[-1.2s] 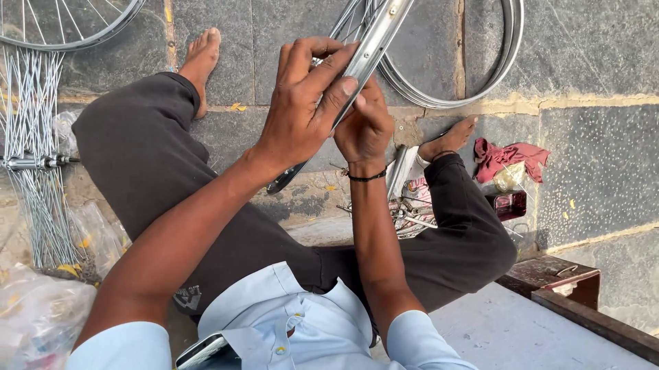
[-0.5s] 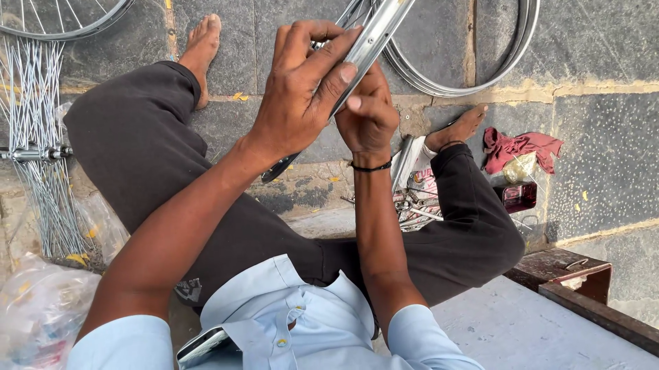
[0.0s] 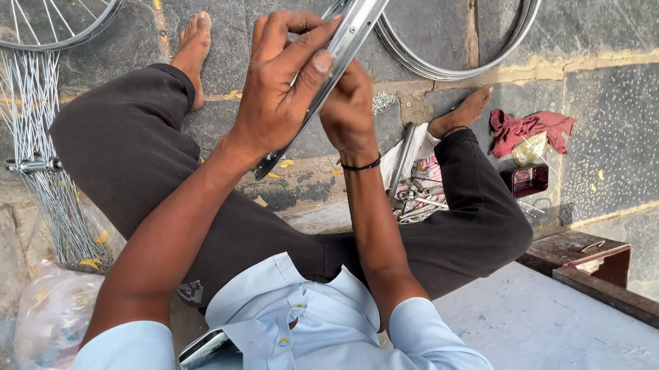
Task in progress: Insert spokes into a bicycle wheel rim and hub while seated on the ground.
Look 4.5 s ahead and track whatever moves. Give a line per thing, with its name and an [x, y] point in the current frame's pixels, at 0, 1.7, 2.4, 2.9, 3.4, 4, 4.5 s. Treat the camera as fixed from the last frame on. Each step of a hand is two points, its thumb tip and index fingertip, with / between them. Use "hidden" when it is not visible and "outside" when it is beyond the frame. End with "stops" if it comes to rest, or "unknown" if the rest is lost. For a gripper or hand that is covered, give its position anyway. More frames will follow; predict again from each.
partly spoked bicycle wheel: [329, 57] [333, 91] [361, 33] [349, 42] [318, 80] [308, 77] [321, 101]
left hand: [329, 66]/[337, 25] [349, 61]/[361, 46] [349, 110]/[329, 55] [360, 121]/[339, 90] [359, 135]/[344, 104] [355, 121]/[342, 95] [337, 86]/[338, 65]
right hand: [336, 81]/[320, 53] [344, 90]/[335, 90] [380, 123]/[387, 119] [417, 80]/[415, 80] [353, 115]/[368, 72] [346, 100]/[362, 58] [359, 101]/[340, 78]

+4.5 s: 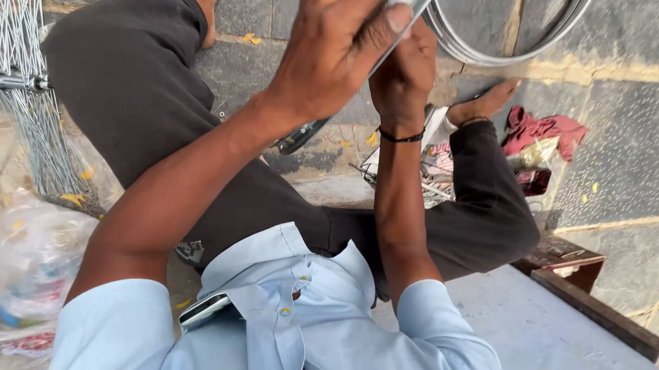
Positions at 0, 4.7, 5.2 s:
partly spoked bicycle wheel: [366, 41] outside outside
bare silver wheel rim: [507, 18] outside outside
left hand: [400, 19]/outside outside unknown
right hand: [406, 49]/[389, 17] [410, 40]/[419, 40] [397, 50]/[409, 47]

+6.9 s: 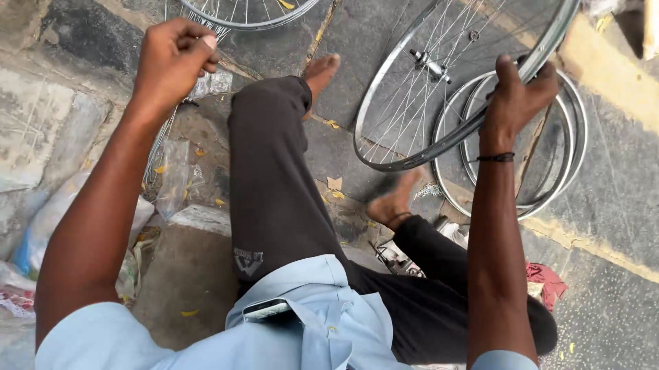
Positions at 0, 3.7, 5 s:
partly spoked bicycle wheel: [453, 67] [383, 185] [402, 172]
left hand: [227, 46]/[227, 38] [403, 141]/[396, 104] [389, 203]/[377, 172]
right hand: [509, 66]/[532, 64] [449, 192]/[436, 191] [428, 203]/[415, 207]

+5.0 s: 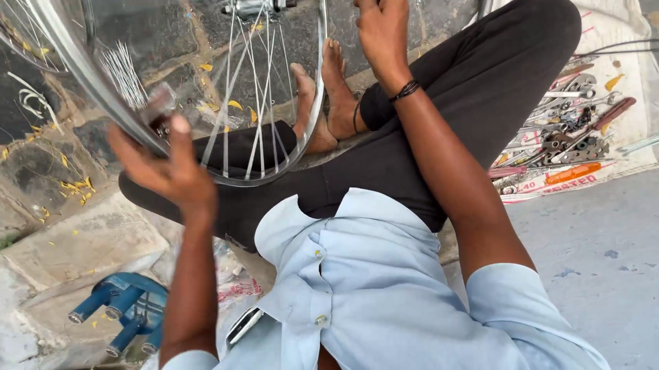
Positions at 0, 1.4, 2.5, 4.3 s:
partly spoked bicycle wheel: [211, 46] [246, 27] [101, 237] [247, 106]
left hand: [192, 124]/[146, 108] [203, 177]/[211, 149] [94, 256]/[63, 259] [236, 88]/[239, 90]
right hand: outside/[359, 10] outside/[382, 8] [102, 255]/[118, 224] [221, 175]/[207, 99]

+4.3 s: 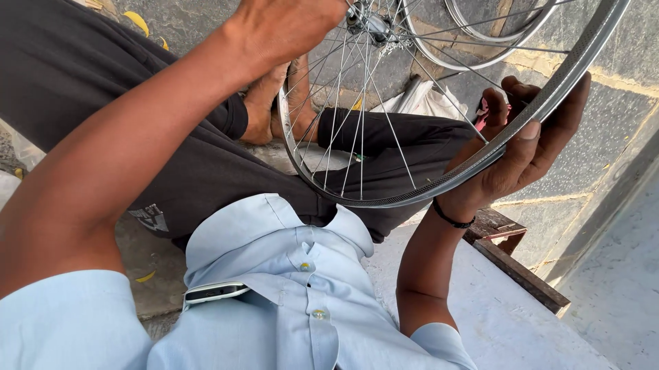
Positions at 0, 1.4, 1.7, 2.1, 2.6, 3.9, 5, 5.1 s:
partly spoked bicycle wheel: [412, 57] [413, 58] [413, 56] [412, 54] [414, 54] [402, 46] [344, 52] [339, 53]
left hand: outside/[315, 5] [316, 13]/[320, 15] [317, 5]/[318, 13] [320, 6]/[324, 11] [321, 6]/[334, 7] [321, 8]/[332, 4] [353, 52]/outside [320, 17]/outside
right hand: [531, 127]/[585, 88] [535, 120]/[590, 81] [537, 118]/[592, 81] [540, 119]/[597, 80] [539, 120]/[597, 78] [400, 24]/[405, 10] [351, 127]/[347, 114] [318, 144]/[309, 132]

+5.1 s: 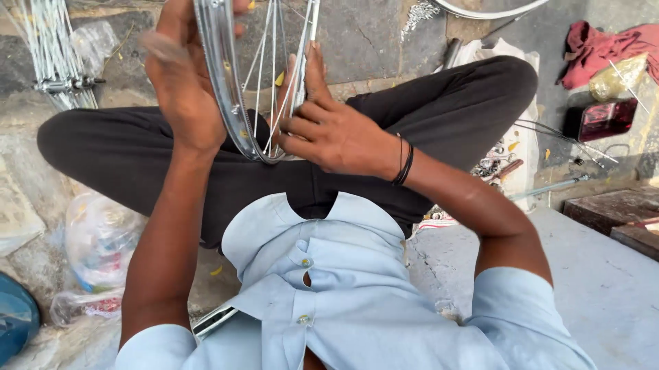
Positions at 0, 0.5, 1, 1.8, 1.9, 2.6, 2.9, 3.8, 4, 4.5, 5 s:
partly spoked bicycle wheel: [257, 51] [234, 49] [238, 15] [335, 17] [359, 6] outside outside outside outside outside outside
single metal spoke: hidden hidden [187, 24] hidden hidden outside outside hidden hidden hidden hidden
left hand: [196, 30]/outside outside/[173, 6] [228, 82]/[189, 20] [354, 24]/outside [385, 15]/outside outside outside [388, 23]/outside [383, 40]/outside [372, 43]/outside outside
right hand: [303, 140]/[286, 131] [319, 154]/[303, 142] [225, 25]/outside outside outside outside [428, 2]/outside outside outside outside [349, 14]/outside

